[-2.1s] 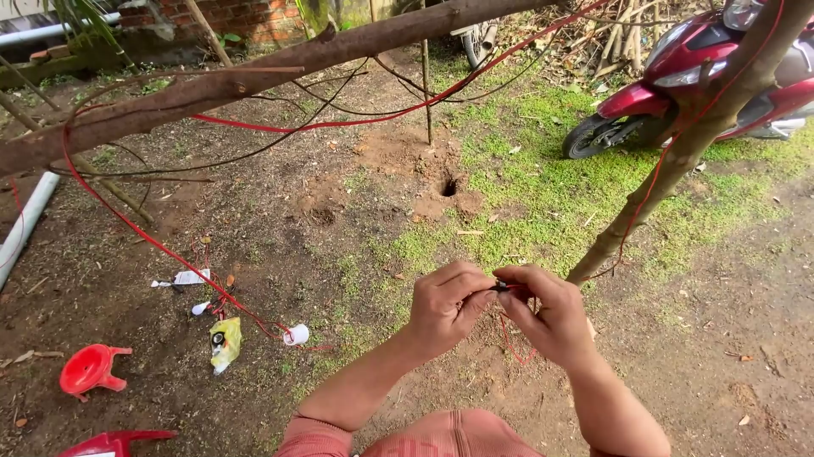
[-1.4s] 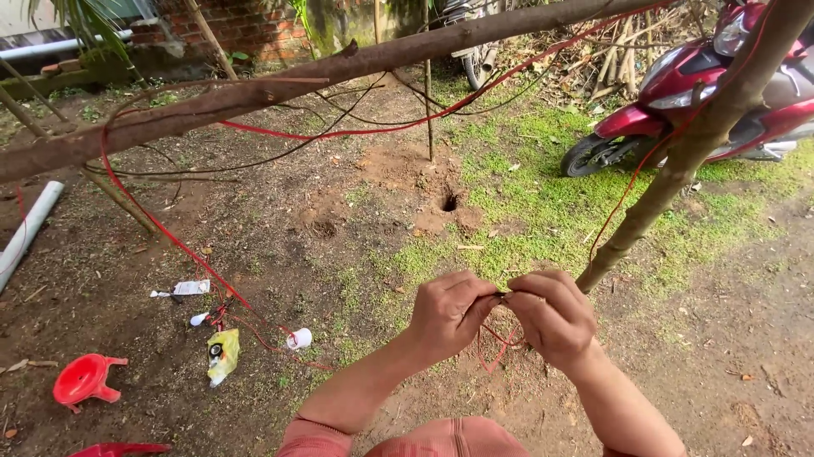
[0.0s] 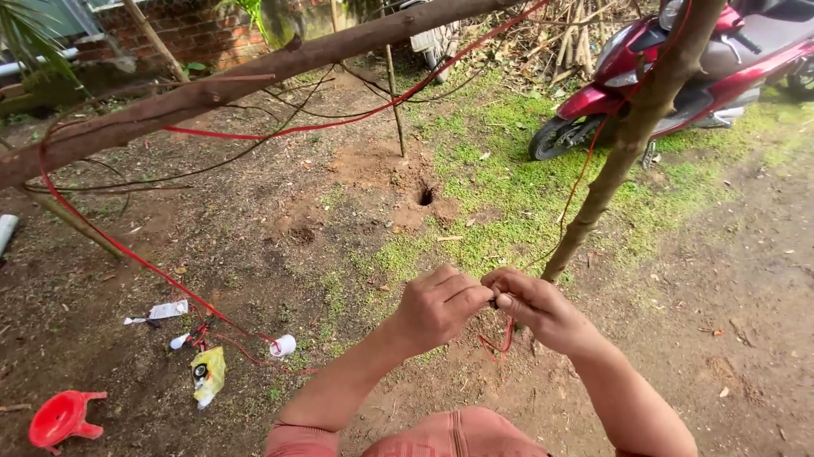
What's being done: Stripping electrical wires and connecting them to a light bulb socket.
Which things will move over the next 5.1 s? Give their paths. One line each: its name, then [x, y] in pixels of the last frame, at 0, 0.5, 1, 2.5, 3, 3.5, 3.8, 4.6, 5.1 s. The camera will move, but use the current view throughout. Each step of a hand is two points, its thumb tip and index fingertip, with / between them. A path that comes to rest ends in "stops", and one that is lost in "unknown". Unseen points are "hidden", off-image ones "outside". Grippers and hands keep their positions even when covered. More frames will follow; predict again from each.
red electrical wire: [496, 301] [486, 302] [494, 275] [497, 313] [480, 309] [388, 350] [292, 349] [270, 425] outside
left hand: [484, 296]/[487, 294] [480, 298]/[482, 295] [478, 273]/[485, 274] [481, 303]/[490, 311] [448, 324]/[452, 325] [274, 386]/[281, 381] [71, 398]/[72, 391] outside [160, 436]/[165, 442]
right hand: [495, 293]/[492, 306] [488, 306]/[494, 301] [492, 279]/[488, 277] [495, 306]/[487, 305] [526, 301]/[529, 308] unknown

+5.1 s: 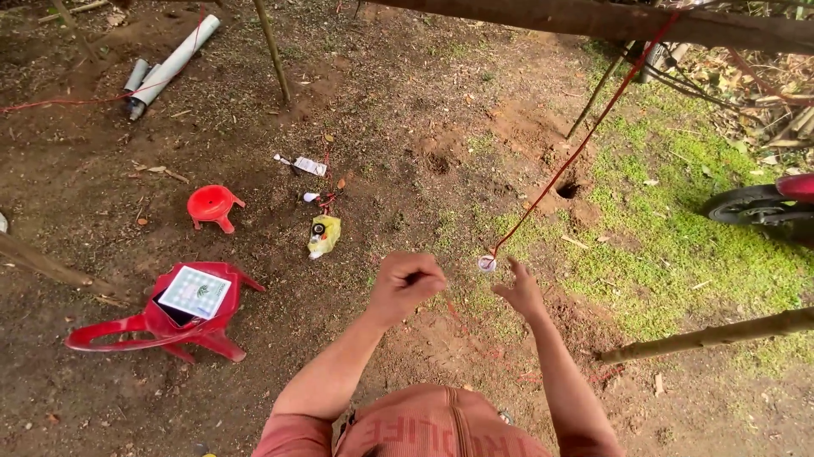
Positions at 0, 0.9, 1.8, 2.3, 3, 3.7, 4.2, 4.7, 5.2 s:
red electrical wire: [452, 308] [545, 164] [501, 57] [596, 35] [532, 144] [409, 136] [273, 127] outside outside
white light bulb socket: [487, 263] [487, 263] [504, 258] [498, 211] [495, 289] [356, 311] [269, 258] [331, 7] [414, 92]
left hand: [446, 281]/[446, 287] [589, 136]/[588, 99] outside outside [608, 63]/[617, 76] [406, 195]/[409, 198] [293, 177]/[301, 192] outside outside
right hand: [487, 291]/[504, 256] outside unknown

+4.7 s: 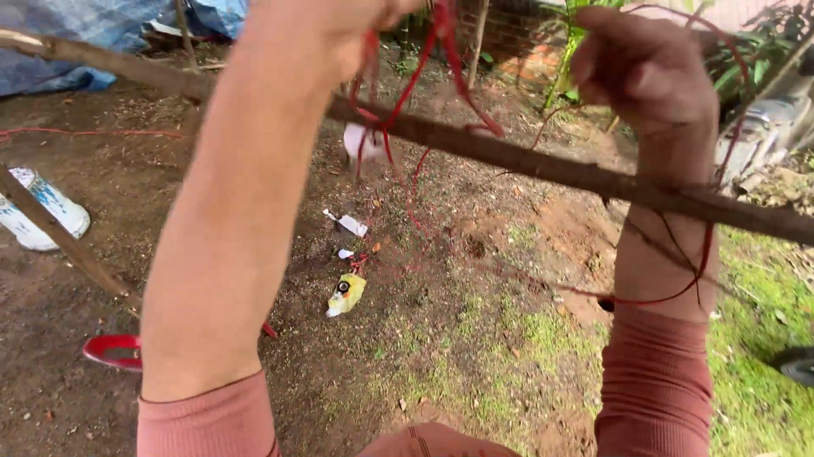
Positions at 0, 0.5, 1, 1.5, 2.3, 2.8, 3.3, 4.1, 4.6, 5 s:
red electrical wire: [432, 51] [530, 122] [540, 345] [342, 333] [321, 241] [397, 304] [366, 155] [367, 191] [358, 198] [346, 181]
white light bulb socket: [365, 142] [435, 177] [648, 205] [512, 322] [398, 263] [425, 300] [406, 245] [358, 199] [358, 204] [339, 183]
left hand: outside/[464, 21] [510, 27]/[481, 27] [280, 282]/[314, 244] [163, 235]/[188, 229] [234, 140]/[228, 136] unknown
right hand: [631, 77]/[580, 23] [602, 46]/[574, 75] [709, 71]/[698, 110] [546, 272]/[538, 266] [435, 241]/[433, 243] [445, 272]/[443, 272] [415, 218]/[415, 217] [377, 175]/[376, 176] [362, 167]/[362, 166] [351, 177]/[353, 177]

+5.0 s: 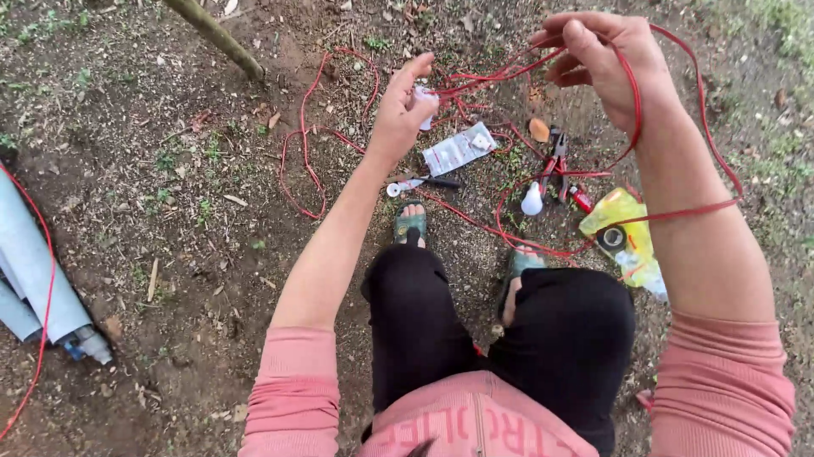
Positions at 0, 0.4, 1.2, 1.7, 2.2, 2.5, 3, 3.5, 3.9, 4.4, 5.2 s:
red electrical wire: [521, 70] [509, 89] [485, 143] [450, 103] [448, 127] [467, 143] [450, 133] [433, 133] [449, 133] [448, 157] [471, 154]
white light bulb socket: [424, 105] [420, 119] [377, 139] [402, 146] [431, 165] [454, 180] [415, 176] [409, 173] [436, 172] [389, 203] [460, 189]
white socket cap: [393, 189] [393, 189] [393, 189] [393, 189] [393, 189] [393, 189] [393, 189] [393, 189] [393, 189] [424, 193] [478, 200]
left hand: [436, 102]/[434, 60] [430, 135]/[433, 108] [377, 132]/[379, 127] [404, 143]/[405, 132] [439, 177]/[438, 151] [458, 191]/[461, 166] [423, 185]/[420, 166] [422, 178]/[416, 162] [440, 178]/[440, 158] [390, 211]/[387, 195] [474, 195]/[479, 175]
right hand: [562, 32]/[544, 29] [575, 74]/[571, 62] [569, 208]/[563, 180] [541, 213]/[543, 213] [482, 183]/[475, 179] [466, 171]/[466, 166] [487, 208]/[483, 205] [508, 210]/[505, 206] [505, 206]/[502, 204] [508, 214]/[504, 211] [487, 196]/[479, 189]

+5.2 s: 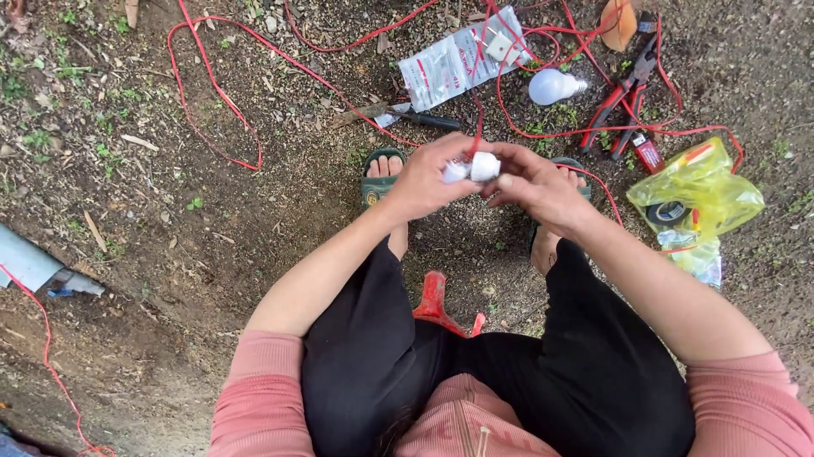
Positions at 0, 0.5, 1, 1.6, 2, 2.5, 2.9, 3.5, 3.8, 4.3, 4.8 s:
red electrical wire: [480, 102] [466, 96] [447, 78] [464, 74] [439, 57] [449, 66] [438, 45] [427, 24] [426, 54] [431, 71] [463, 92]
white light bulb socket: [454, 171] [451, 171] [444, 152] [456, 136] [436, 132] [447, 141] [405, 130] [397, 132] [409, 137] [415, 143] [444, 167]
white socket cap: [485, 166] [497, 170] [507, 160] [507, 158] [502, 166] [491, 83] [462, 50] stops
black-handled screwdriver: [432, 121] [432, 121] [432, 121] [432, 121] [432, 121] [432, 121] [432, 121] [486, 137] [517, 147] [574, 164] [558, 180]
left hand: [476, 183]/[487, 148] [474, 189]/[482, 141] [451, 160]/[452, 111] [451, 127]/[462, 112] [443, 139]/[447, 106] [454, 154]/[459, 110] [412, 133]/[415, 97] [413, 150]/[402, 81] [429, 159]/[425, 108] [429, 164]/[434, 115] [443, 174]/[462, 149]
right hand: [496, 182]/[488, 149] [498, 184]/[495, 154] [501, 179]/[503, 145] [515, 162]/[506, 140] [507, 169]/[499, 148] [491, 88]/[492, 72] [607, 117]/[607, 109] [443, 132]/[449, 113] [452, 129]/[457, 120] [644, 166]/[632, 149] [603, 197]/[599, 165]

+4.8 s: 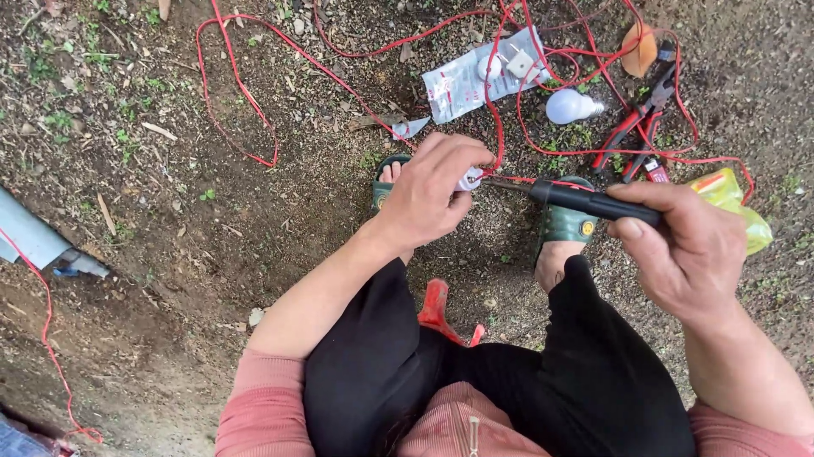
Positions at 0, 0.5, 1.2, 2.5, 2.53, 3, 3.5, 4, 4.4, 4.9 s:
white light bulb socket: [468, 179] [471, 185] [468, 201] [479, 200] [479, 200] [478, 202] [476, 203] hidden hidden hidden
black-handled screwdriver: [585, 201] [567, 201] [550, 204] [580, 205] [578, 203] [581, 199] [597, 208] [584, 211] [585, 208] [561, 207]
left hand: [465, 185]/[488, 162] [460, 190]/[488, 168] [460, 200]/[482, 188] [462, 205]/[488, 180] [464, 205]/[490, 178] [464, 195]/[506, 170] [468, 194]/[507, 171] [480, 186]/[512, 186] [486, 193]/[517, 192] [480, 192]/[508, 182]
right hand: [624, 220]/[622, 189] [609, 222]/[603, 193] [574, 228]/[556, 212] [598, 213]/[592, 192] [610, 197]/[592, 190] [579, 220]/[578, 183] [594, 228]/[592, 205] [573, 222]/[572, 200] [573, 219]/[568, 194] [561, 230]/[563, 194]

